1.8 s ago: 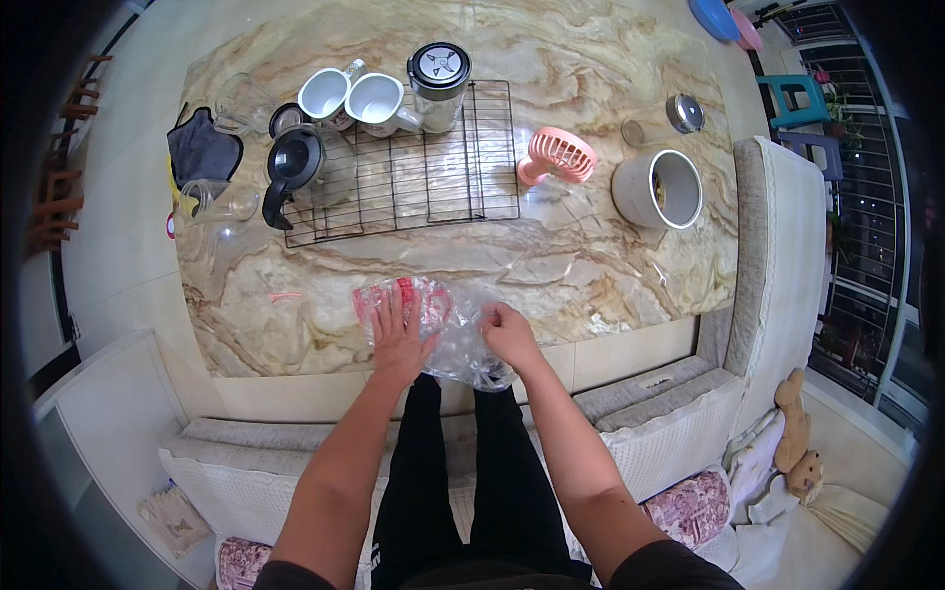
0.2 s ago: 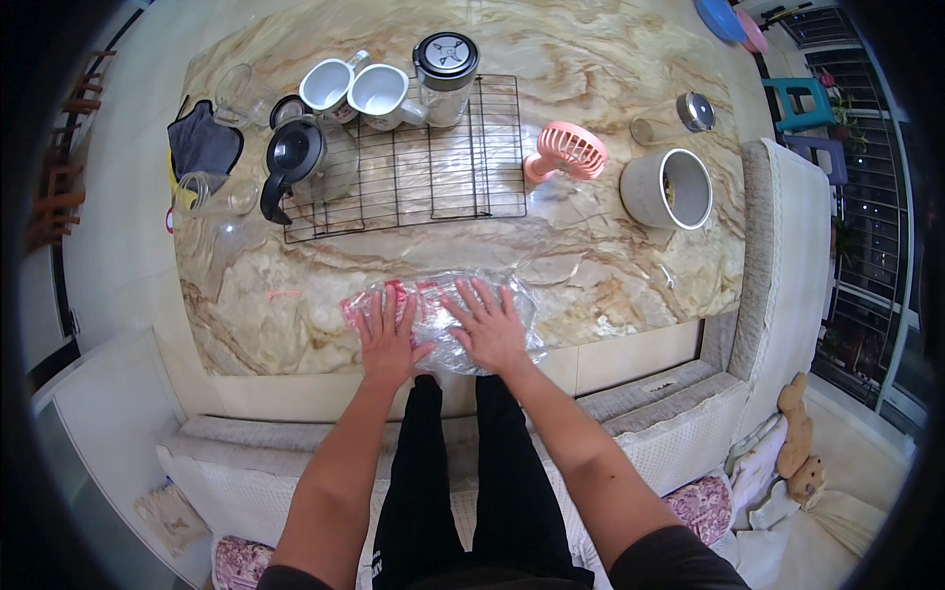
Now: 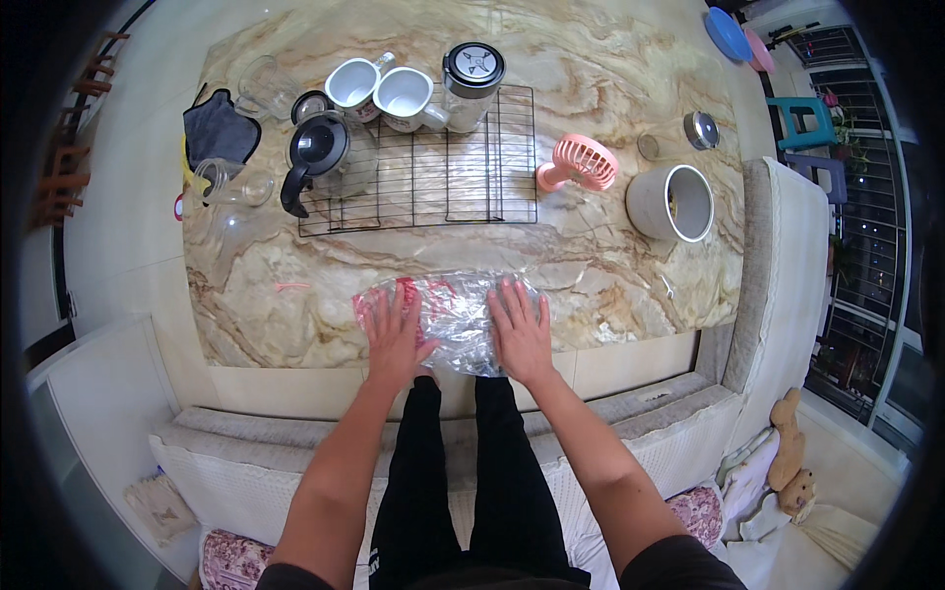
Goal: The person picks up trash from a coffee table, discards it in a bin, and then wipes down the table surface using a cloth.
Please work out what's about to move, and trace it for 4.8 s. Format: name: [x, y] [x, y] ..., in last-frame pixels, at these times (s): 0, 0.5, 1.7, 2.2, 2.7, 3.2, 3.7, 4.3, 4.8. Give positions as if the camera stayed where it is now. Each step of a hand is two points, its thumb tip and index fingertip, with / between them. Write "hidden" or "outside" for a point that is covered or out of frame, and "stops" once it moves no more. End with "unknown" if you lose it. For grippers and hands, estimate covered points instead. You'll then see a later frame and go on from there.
clear plastic bag with red print: [450, 320] [449, 315] [486, 319] [499, 307] [498, 312] [500, 305] [509, 301] [515, 313] [516, 313]
left hand: [435, 343]/[415, 294] [406, 335]/[383, 324] [483, 351]/[491, 330] [477, 347]/[481, 313] [466, 336]/[446, 298] [474, 337]/[461, 297] [483, 342]/[506, 304] [514, 366]/[513, 323] [509, 362]/[498, 319]
right hand: [497, 329]/[494, 293] [447, 344]/[439, 311] [470, 302]/[479, 290] [481, 291]/[482, 265] [507, 304]/[507, 271] [491, 337]/[508, 299] [512, 335]/[501, 309] [524, 304]/[534, 269] [528, 306]/[550, 273]

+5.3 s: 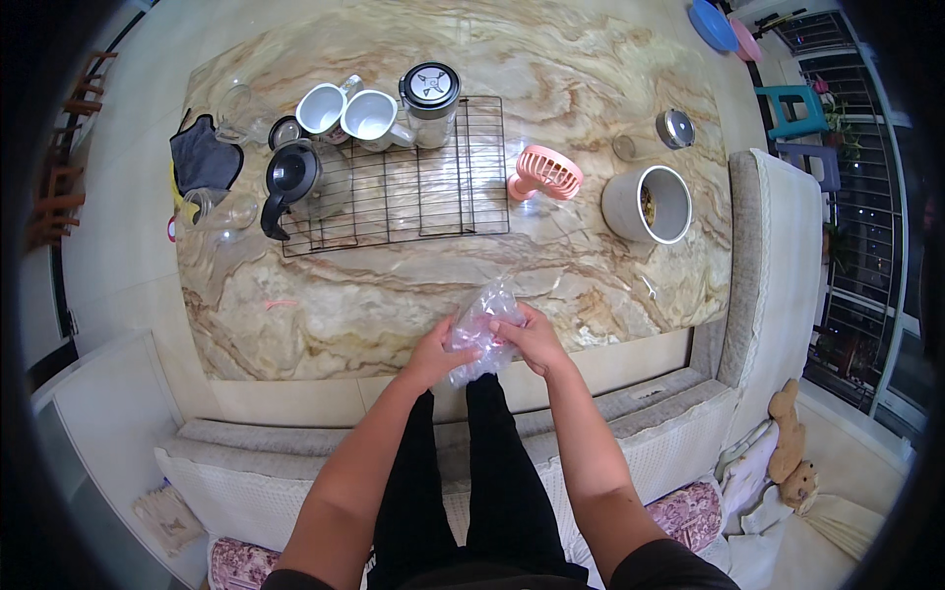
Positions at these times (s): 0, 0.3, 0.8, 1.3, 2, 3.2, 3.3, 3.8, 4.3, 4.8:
clear plastic bag with red print: [484, 332] [469, 339] [449, 368] [442, 377] [352, 375] [336, 372] [341, 370] [419, 348] [504, 342] [516, 339]
small pink plastic stick: [279, 302] [279, 302] [279, 302] [279, 302] [279, 302] [333, 337] [333, 343] [420, 346] [496, 329] [509, 328]
left hand: [475, 347]/[460, 321] [467, 358]/[465, 353] [449, 379]/[456, 353] [444, 397]/[443, 362] [350, 383]/[351, 373] [330, 387]/[312, 362] [332, 386]/[311, 353] [408, 338]/[407, 334] [484, 325]/[484, 328] [496, 324]/[495, 329]
right hand: [492, 326]/[493, 314] [491, 324]/[510, 287] [449, 385]/[457, 327] [446, 382]/[444, 355] [367, 363]/[367, 348] [359, 347]/[360, 342] [358, 354]/[361, 350] [429, 356]/[433, 350] [604, 306]/[605, 300] [636, 296]/[639, 287]

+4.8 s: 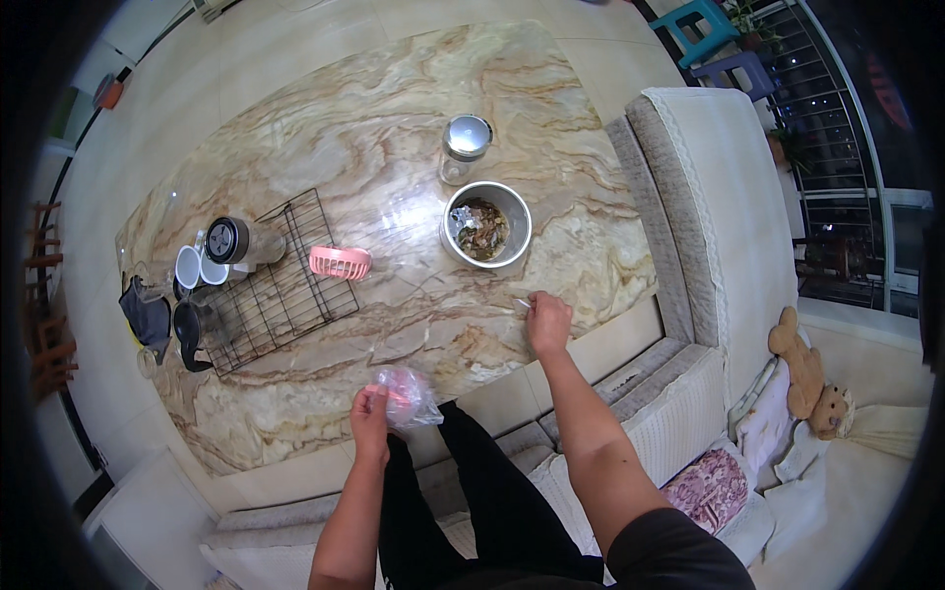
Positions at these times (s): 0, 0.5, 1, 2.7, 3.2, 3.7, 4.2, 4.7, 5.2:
clear plastic bag with red print: [405, 397] [411, 406] [387, 436] [177, 545] [131, 496] [73, 416] [49, 346] hidden hidden
small pink plastic stick: [385, 392] [391, 402] [360, 440] [168, 555] [123, 503] [65, 422] [42, 350] hidden hidden
small white plastic scrap: [527, 304] [515, 308] [450, 384] [145, 456] hidden hidden hidden hidden hidden
left hand: [381, 389]/[383, 393] [387, 401]/[389, 405] [365, 436]/[368, 437] [173, 549]/[175, 548] [128, 501]/[130, 502] [71, 421]/[72, 422] [46, 350]/[47, 351] unknown
right hand: [534, 308]/[534, 298] [516, 314]/[519, 314] [456, 385]/[462, 382] [149, 445]/[156, 440] [160, 423]/[166, 418] [94, 336]/[100, 334] [102, 291]/[108, 293] [86, 243]/[89, 248] [64, 168]/[68, 168]

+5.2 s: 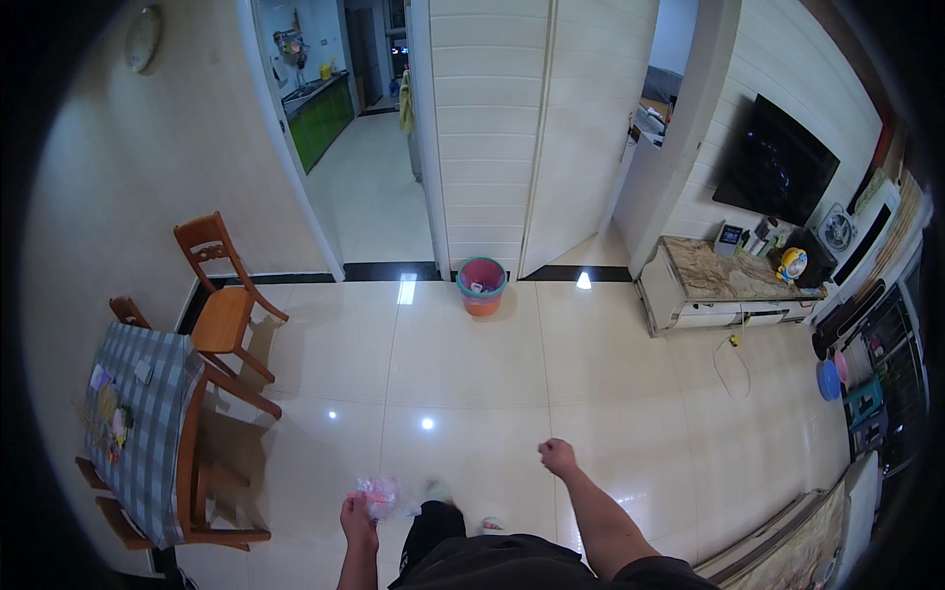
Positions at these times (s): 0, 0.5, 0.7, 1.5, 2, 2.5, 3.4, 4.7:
clear plastic bag with red print: [384, 496] [359, 363] [391, 318] [434, 292] [441, 279] [445, 258] [456, 251] [367, 178]
small pink plastic stick: [369, 496] [347, 359] [379, 314] [423, 289] [430, 277] [434, 252] [402, 253] [331, 201]
left hand: [358, 493]/[361, 492] [342, 355]/[344, 356] [374, 311]/[375, 312] [415, 285]/[418, 289] [425, 274]/[426, 277] [428, 248]/[431, 251] [398, 250]/[403, 252] [329, 197]/[334, 200]
right hand: [539, 446]/[543, 450] [524, 410]/[525, 418] [526, 387]/[525, 395] [487, 278]/[487, 280] [497, 281]/[499, 281] [458, 248]/[456, 260] [454, 245]/[459, 249] [367, 171]/[371, 176]

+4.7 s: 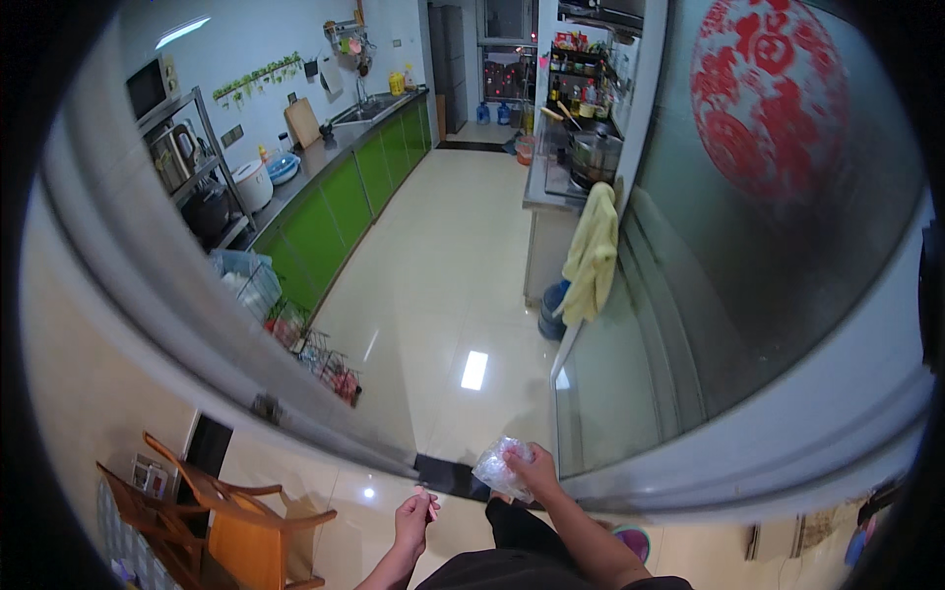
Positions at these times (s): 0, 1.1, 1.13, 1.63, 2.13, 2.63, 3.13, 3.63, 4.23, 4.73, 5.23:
clear plastic bag with red print: [505, 468] [480, 234] [481, 234] [460, 169] [448, 147] [470, 125] [461, 97] [469, 94] [487, 84] [495, 79] [502, 76]
small pink plastic stick: [428, 504] [388, 259] [390, 253] [405, 198] [382, 171] [429, 125] [423, 135] [434, 104] hidden hidden hidden
left hand: [423, 494]/[435, 500] [384, 250]/[389, 255] [388, 245]/[393, 250] [404, 193]/[407, 198] [379, 167]/[382, 169] [429, 122]/[431, 126] [421, 134]/[421, 135] [433, 103]/[435, 104] [467, 87]/[469, 89] [491, 78]/[493, 82] [500, 75]/[501, 79]
right hand: [505, 455]/[510, 455] [481, 230]/[486, 233] [483, 229]/[487, 233] [460, 167]/[465, 171] [448, 146]/[452, 149] [472, 124]/[474, 127] [462, 98]/[463, 100] [472, 93]/[472, 97] [492, 84]/[491, 87] [499, 78]/[499, 82] [505, 77]/[506, 80]

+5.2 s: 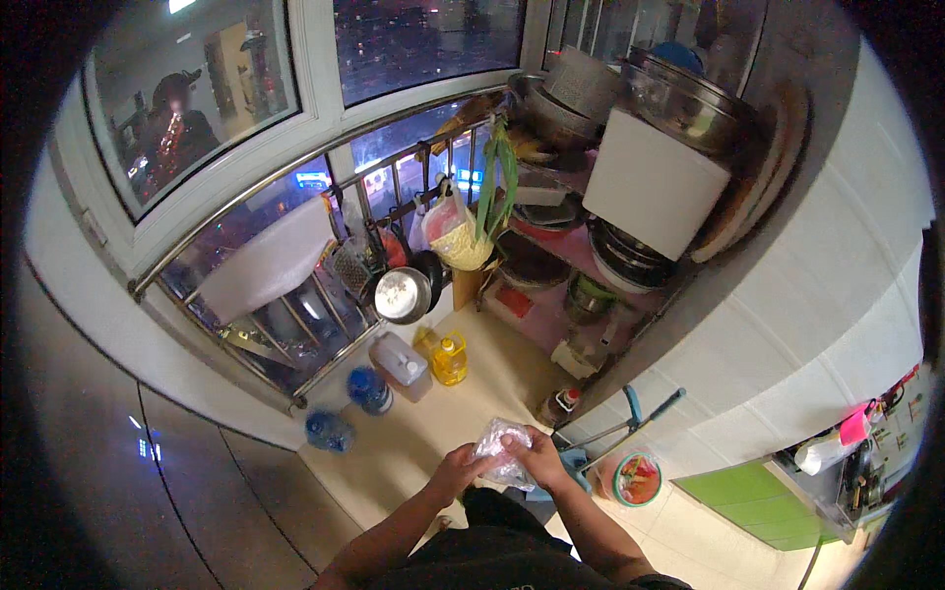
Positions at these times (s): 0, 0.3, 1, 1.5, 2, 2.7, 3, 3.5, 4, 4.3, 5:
clear plastic bag with red print: [503, 451] [457, 373] [442, 220] [455, 228] [452, 226] [444, 214] [451, 220] hidden hidden hidden hidden
small pink plastic stick: hidden hidden hidden hidden hidden hidden hidden [532, 487] [636, 555] [690, 581] outside
left hand: [495, 460]/[492, 457] [442, 380]/[440, 378] [433, 229]/[427, 225] [460, 224]/[460, 214] [456, 231]/[456, 217] [446, 220]/[452, 210] [437, 305]/[445, 284] [529, 496]/[544, 489] [634, 559]/[633, 557] [692, 583]/[685, 584] outside
right hand: [505, 440]/[506, 438] [480, 375]/[478, 370] [507, 358]/[507, 360] [491, 399]/[494, 404] [487, 390]/[492, 395] [475, 408]/[481, 411] [487, 432]/[495, 436] [549, 538]/[550, 535] outside outside outside

